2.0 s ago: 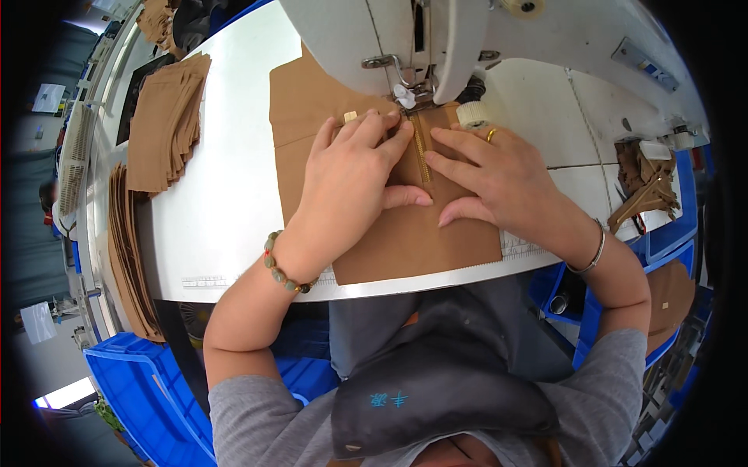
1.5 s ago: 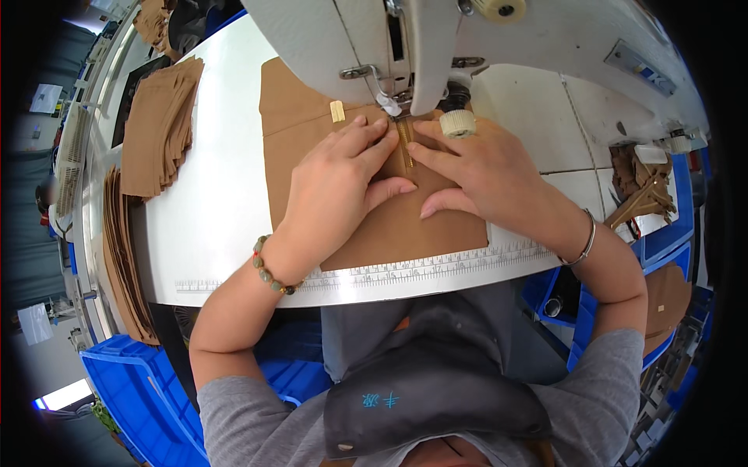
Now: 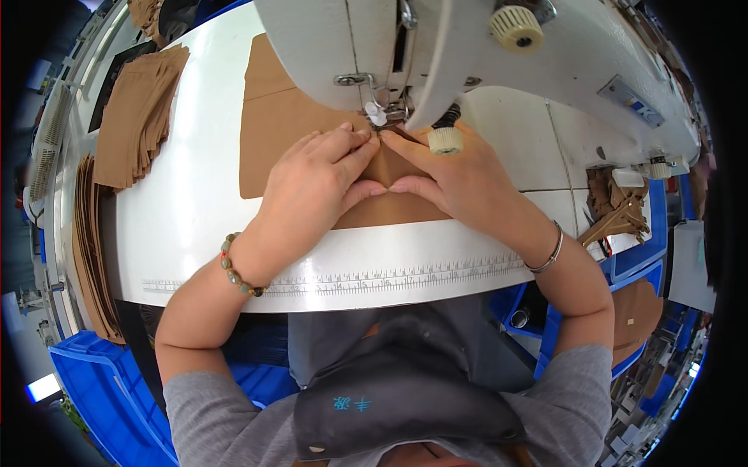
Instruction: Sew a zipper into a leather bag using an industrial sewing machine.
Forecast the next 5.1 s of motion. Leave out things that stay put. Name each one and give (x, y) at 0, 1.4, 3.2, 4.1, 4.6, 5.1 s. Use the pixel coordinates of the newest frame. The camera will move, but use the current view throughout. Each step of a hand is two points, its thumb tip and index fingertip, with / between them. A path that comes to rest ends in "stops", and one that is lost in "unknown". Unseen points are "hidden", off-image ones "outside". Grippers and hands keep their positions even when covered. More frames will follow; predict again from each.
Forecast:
brown leather panel with gold zipper: (351, 126) (354, 122) (446, 138) (451, 136) (487, 151) (465, 148)
left hand: (374, 192)/(368, 139) (381, 189)/(369, 140) (377, 198)/(373, 163) (396, 161)/(418, 130) (422, 178)/(456, 135) (369, 194)/(400, 160)
right hand: (396, 188)/(399, 147) (397, 175)/(398, 145) (687, 153)/(685, 151) unknown

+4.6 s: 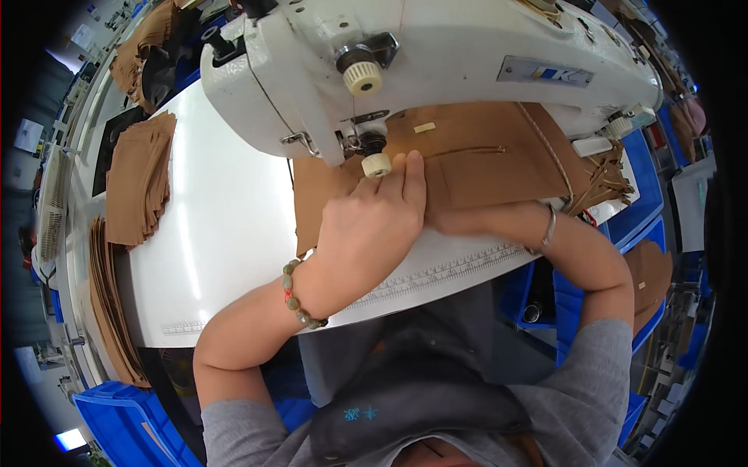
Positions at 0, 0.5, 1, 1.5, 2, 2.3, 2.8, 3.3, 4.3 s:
brown leather panel with gold zipper: (444, 161) (424, 164) (406, 169) (388, 169) (381, 158) (379, 157) (375, 160) stops
left hand: (387, 199)/(408, 155) (348, 222)/(368, 188) (327, 200)/(356, 180) (330, 222)/(349, 191) (327, 215)/(343, 181) (331, 209)/(345, 174) (339, 203)/(348, 172) stops
right hand: (423, 220)/(422, 202) (500, 181)/(503, 168) (416, 211)/(408, 178) (409, 212)/(382, 186) (412, 212)/(382, 170) (406, 207)/(385, 160) unknown

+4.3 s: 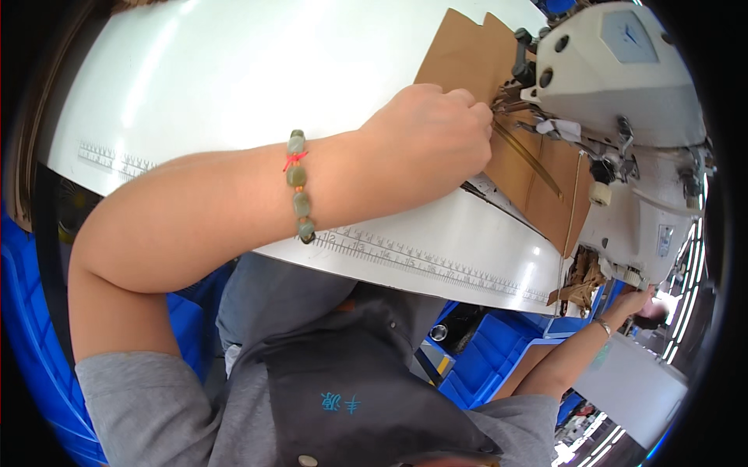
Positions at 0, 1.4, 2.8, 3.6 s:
brown leather panel with gold zipper: (514, 140) (524, 163) (528, 167) (467, 235)
left hand: (448, 146)/(473, 130) (444, 151)/(462, 126) (451, 139)/(463, 116) (430, 190)/(465, 129)
right hand: (655, 288)/(649, 279) (470, 158)/(488, 133) (498, 158)/(516, 147) (439, 202)/(485, 152)

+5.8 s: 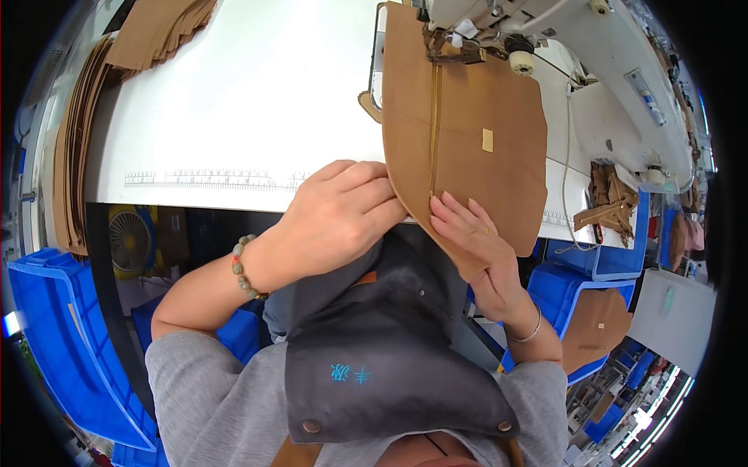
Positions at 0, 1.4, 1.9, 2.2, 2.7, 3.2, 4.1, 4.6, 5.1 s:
brown leather panel with gold zipper: (462, 146) (482, 146) (482, 146) (484, 142) (480, 149) (464, 153) (448, 150) stops
left hand: (391, 212)/(402, 195) (414, 226)/(414, 207) (411, 231)/(416, 207) (413, 234)/(409, 215) (401, 241)/(415, 214) (392, 240)/(419, 220) (354, 240)/(376, 218) (396, 194)/(408, 133) (404, 209)/(425, 125)
right hand: (459, 261)/(431, 217) (578, 175)/(561, 155) (503, 219)/(522, 183) (508, 175)/(524, 139) (519, 117)/(525, 93) (529, 78)/(529, 74) (409, 253)/(413, 207) (414, 259)/(426, 213) (425, 207)/(439, 134)

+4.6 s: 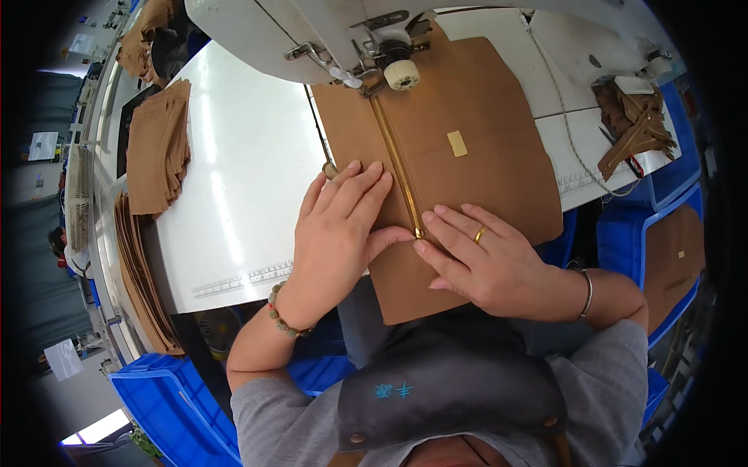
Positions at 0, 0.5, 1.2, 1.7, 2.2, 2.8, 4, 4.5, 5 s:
brown leather panel with gold zipper: (435, 166) (433, 171) (427, 150) (423, 132) (426, 132) (424, 126) (408, 103) stops
left hand: (402, 233)/(384, 176) (411, 245)/(391, 163) (402, 217)/(385, 138) (394, 170)/(373, 110) (394, 203)/(377, 151) (398, 201)/(384, 147) (386, 151)/(366, 105) (394, 179)/(377, 124) (391, 160)/(370, 111)
right hand: (437, 286)/(429, 243) (431, 234)/(410, 163) (428, 216)/(406, 146) (410, 175)/(390, 112) (421, 190)/(407, 148) (421, 185)/(404, 139) (411, 127)/(394, 102) (413, 163)/(393, 117) (404, 144)/(394, 105)

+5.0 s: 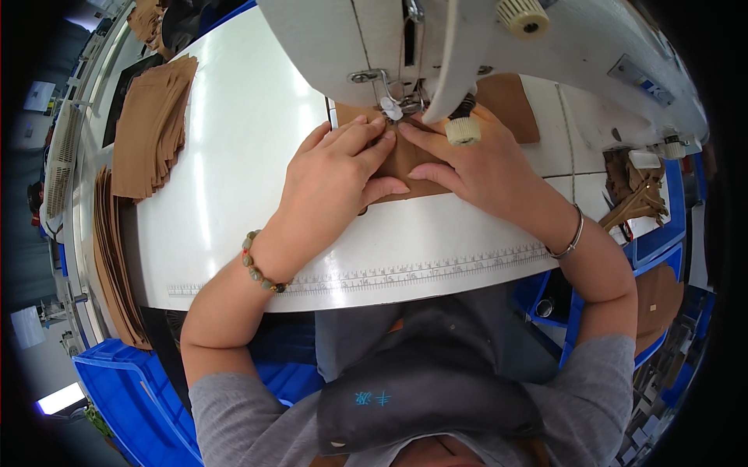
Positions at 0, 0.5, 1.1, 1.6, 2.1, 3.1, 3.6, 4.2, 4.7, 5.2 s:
brown leather panel with gold zipper: (430, 131) (431, 126) (462, 167) (459, 172) (455, 170) (455, 164) (454, 166) (459, 154) (473, 150) (476, 147)
left hand: (400, 191)/(388, 135) (400, 192)/(383, 140) (392, 182)/(381, 132) (405, 205)/(388, 140) (405, 202)/(385, 137) (404, 192)/(382, 130) (406, 193)/(385, 132) (398, 175)/(386, 122) (389, 168)/(389, 142) (385, 167)/(382, 126)
right hand: (417, 176)/(415, 135) (415, 173)/(409, 135) (428, 231)/(438, 192) (423, 191)/(418, 150) (418, 192)/(410, 142) (443, 124)/(447, 102) (470, 81)/(466, 76) (397, 235)/(396, 178) (265, 200)/(336, 74) (366, 244)/(384, 219)

